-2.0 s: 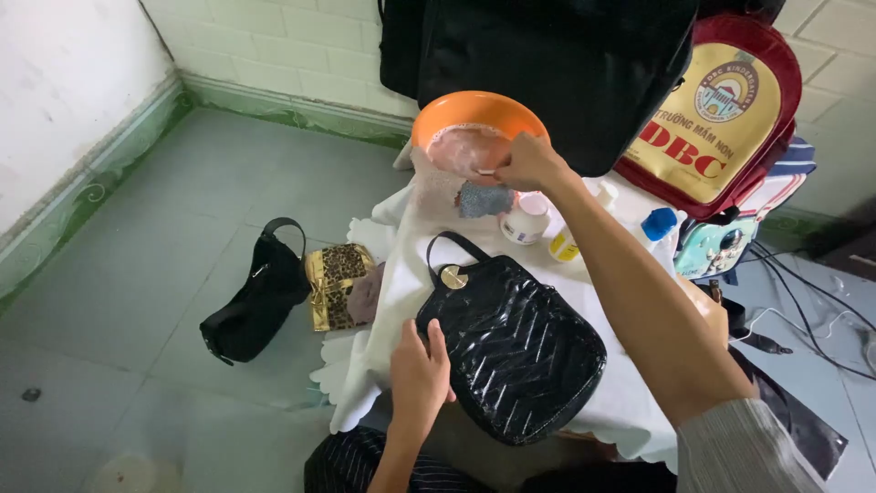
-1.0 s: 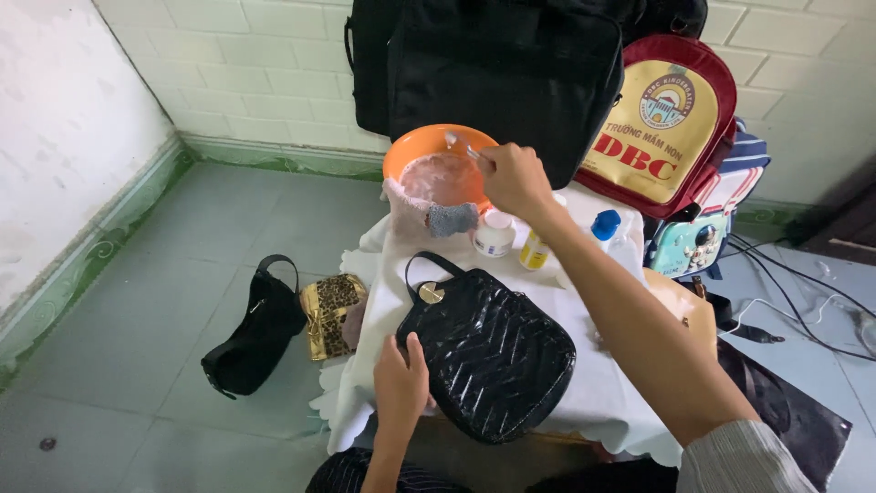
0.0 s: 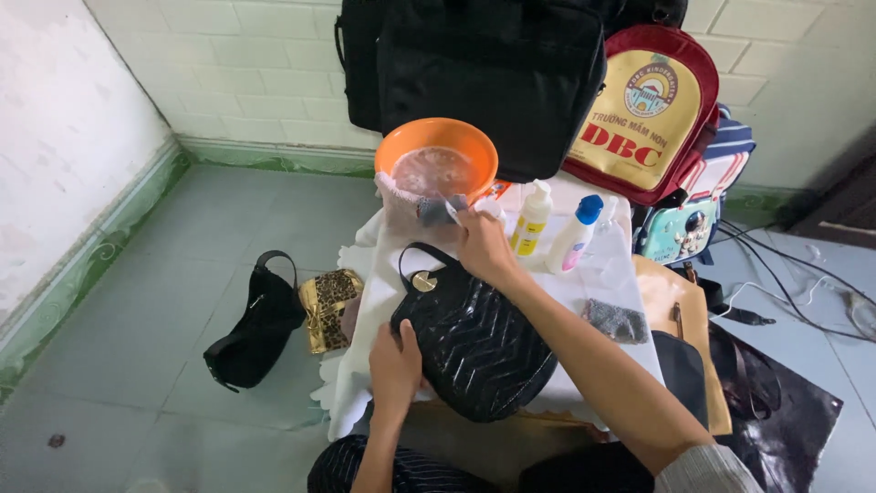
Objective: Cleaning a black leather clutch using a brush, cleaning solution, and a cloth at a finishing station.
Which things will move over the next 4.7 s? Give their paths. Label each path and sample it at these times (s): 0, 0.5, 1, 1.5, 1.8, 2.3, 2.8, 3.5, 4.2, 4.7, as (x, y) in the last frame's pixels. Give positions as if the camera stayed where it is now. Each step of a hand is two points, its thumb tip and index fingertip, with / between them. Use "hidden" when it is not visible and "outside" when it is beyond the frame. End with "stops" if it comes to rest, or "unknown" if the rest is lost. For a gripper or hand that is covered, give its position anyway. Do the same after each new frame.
purple and white toothbrush: (458, 222) (566, 295) (585, 326) (589, 339) stops
folded gray cloth: (616, 322) (616, 322) (616, 322) (609, 317) (605, 312) (588, 306) (534, 287) (468, 262) (467, 279) (449, 306)
left hand: (408, 327)/(404, 340) (410, 326)/(403, 338) (413, 323)/(412, 329) (411, 320)/(398, 326) (412, 323)/(394, 327) (415, 326)/(395, 328) (425, 327)/(413, 315) (417, 341)/(411, 289) stops
right hand: (468, 234)/(461, 231) (579, 330)/(579, 311) (587, 352)/(595, 330) (610, 344)/(610, 319) (620, 325)/(610, 312) (600, 299)/(591, 288) (542, 286)/(542, 283) (482, 271)/(465, 260) (480, 281)/(469, 281) (456, 308)/(443, 304)

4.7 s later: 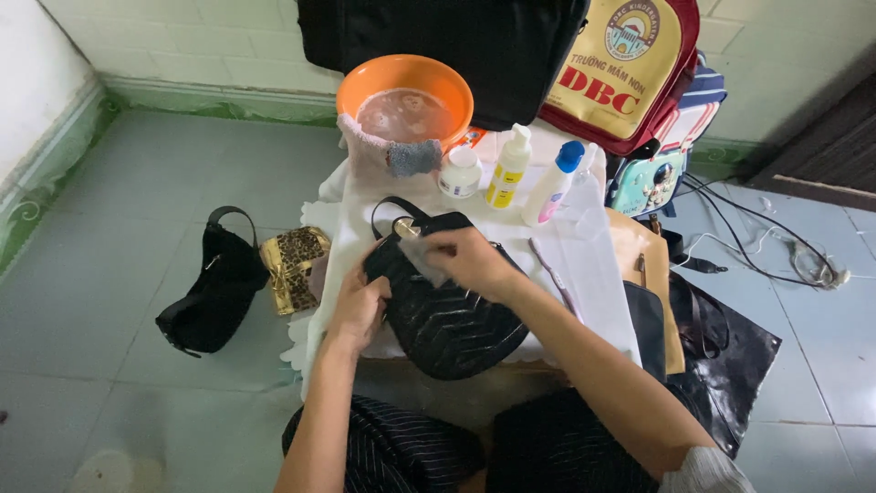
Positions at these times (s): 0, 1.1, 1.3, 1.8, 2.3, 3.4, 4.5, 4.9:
folded gray cloth: (424, 257) (476, 220) (480, 223) (588, 264) (598, 294) (612, 289) stops
gray and pink cloth: (413, 157) (413, 157) (413, 157) (413, 157) (413, 157) (421, 157) (429, 86) (470, 145)
left hand: (393, 296)/(387, 238) (391, 289)/(383, 239) (392, 289)/(384, 239) (400, 287)/(382, 239) (401, 223)/(378, 208) (422, 181)/(419, 184) (435, 74)/(427, 64) (485, 120)/(480, 118)
right hand: (432, 260)/(418, 255) (487, 205)/(481, 201) (487, 210)/(483, 209) (596, 251)/(593, 259) (619, 278)/(631, 265) (576, 337)/(568, 331) unknown

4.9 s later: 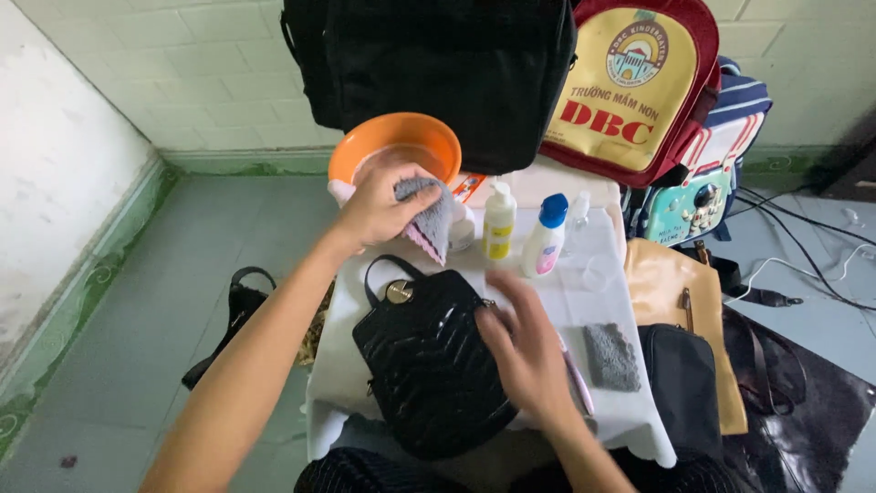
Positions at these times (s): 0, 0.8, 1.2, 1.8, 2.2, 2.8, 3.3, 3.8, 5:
gray and pink cloth: (428, 215) (371, 166) (371, 165) (360, 168) (385, 165) (318, 152) (367, 247) (407, 340) (424, 390)
left hand: (435, 192)/(434, 187) (371, 179)/(372, 153) (374, 159)/(378, 158) (363, 168)/(365, 161) (368, 155)/(375, 159) (316, 139)/(318, 152) (330, 233)/(349, 227) (397, 376)/(395, 290) (399, 373)/(397, 372)
right hand: (487, 322)/(491, 280) (384, 179)/(376, 143) (372, 150)/(374, 144) (368, 151)/(371, 164) (389, 151)/(390, 165) (378, 140)/(378, 131) (394, 256)/(385, 223) (429, 378)/(417, 331) (443, 379)/(453, 340)

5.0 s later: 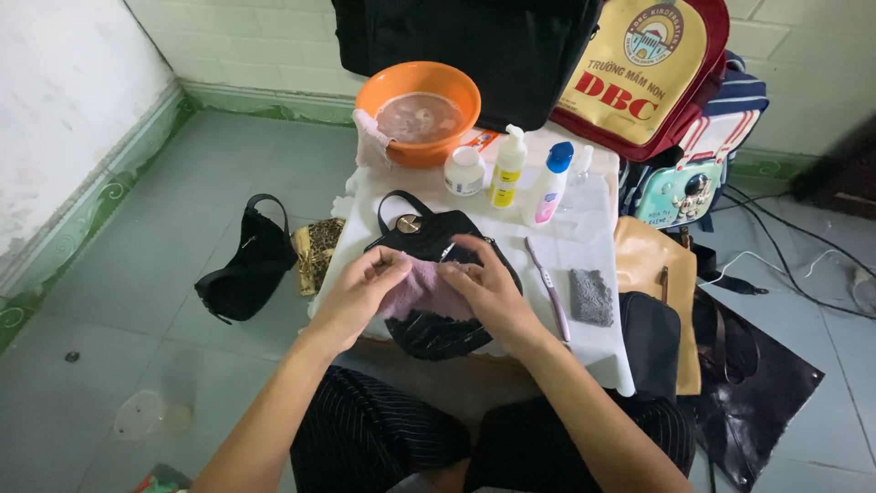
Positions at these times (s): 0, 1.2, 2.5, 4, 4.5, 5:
black quilted leather bag: (441, 281) (444, 284) (449, 290) (464, 283) stops
gray and pink cloth: (424, 289) (493, 271) (442, 279) (393, 254) (410, 224) (395, 286)
left hand: (408, 263)/(405, 264) (403, 333)/(426, 326) (396, 325)/(428, 315) (397, 270)/(389, 288) (385, 269)/(389, 283) (394, 270)/(389, 271)
right hand: (445, 271)/(455, 250) (497, 309)/(495, 275) (451, 316)/(436, 287) (416, 289)/(396, 255) (421, 256)/(402, 235) (438, 308)/(399, 296)

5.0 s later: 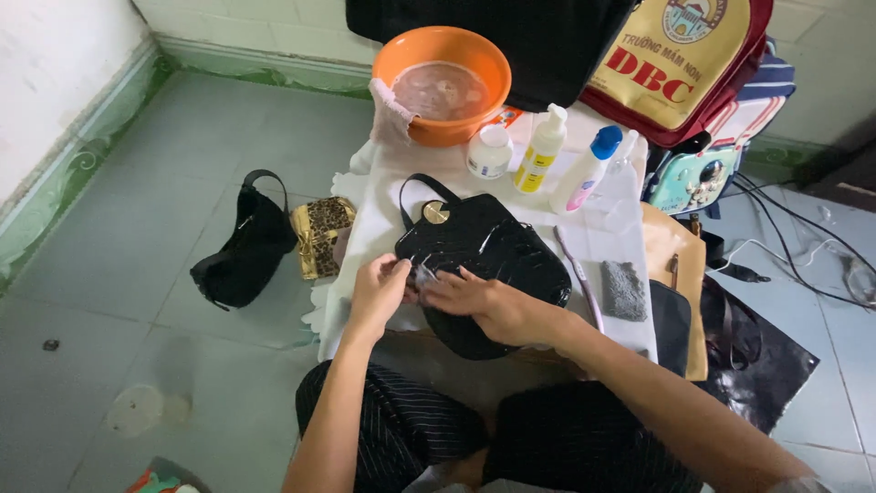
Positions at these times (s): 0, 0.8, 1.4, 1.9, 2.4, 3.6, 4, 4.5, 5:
black quilted leather bag: (483, 271) (486, 273) (472, 256) (472, 257) (472, 259) (479, 262) stops
gray and pink cloth: (423, 282) (485, 344) (434, 257) (445, 279) (479, 232) (466, 255) (431, 256) (457, 281) (495, 224)
left hand: (414, 262)/(405, 261) (411, 259)/(401, 258) (393, 259)/(394, 265) (393, 260)/(390, 259) (397, 258)/(394, 258) (410, 266)/(388, 257) (440, 262)/(433, 270) (438, 267)/(447, 273) (410, 269)/(420, 249)
right hand: (471, 306)/(428, 293) (513, 356)/(487, 353) (454, 289)/(422, 274) (469, 311)/(438, 303) (485, 273)/(459, 245) (481, 250)/(487, 252) (446, 270)/(439, 259) (477, 263)/(468, 233) (498, 224)/(494, 214)

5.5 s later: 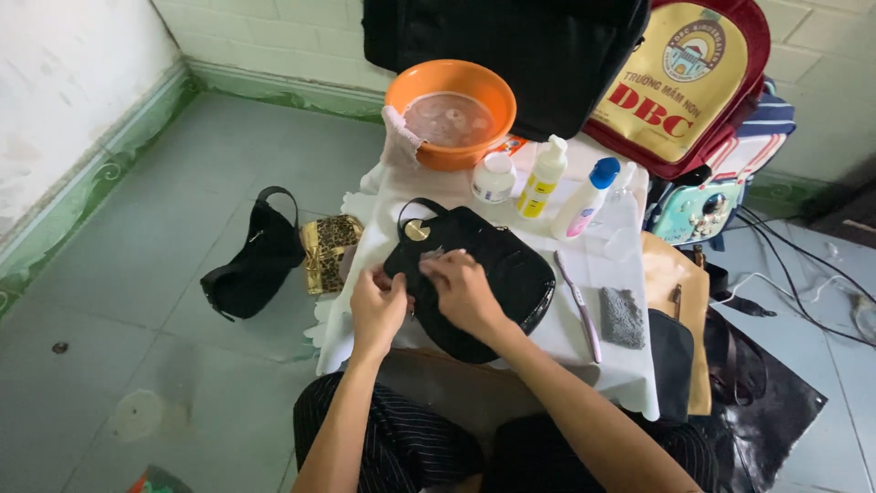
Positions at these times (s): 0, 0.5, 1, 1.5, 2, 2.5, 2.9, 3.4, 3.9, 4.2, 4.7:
gray and pink cloth: (434, 262) (467, 208) (412, 299) (488, 246) (465, 343) (488, 280) (460, 347) (513, 293) (502, 330) (513, 293) (465, 341)
left hand: (406, 276)/(393, 274) (388, 278)/(390, 270) (387, 278)/(390, 271) (410, 283)/(415, 270) (409, 283)/(417, 270) (410, 283)/(416, 269) (409, 282)/(414, 268) (407, 281)/(401, 260) (403, 280)/(396, 260) (394, 277)/(392, 258) (395, 277)/(393, 261)
right hand: (430, 272)/(420, 266) (468, 215)/(463, 207) (421, 298)/(407, 296) (485, 263)/(472, 255) (468, 329)/(456, 329) (481, 290)/(471, 287) (468, 341)/(455, 337) (492, 311)/(481, 309) (522, 322)/(509, 317) (506, 295)/(501, 292) (478, 365)/(470, 366)

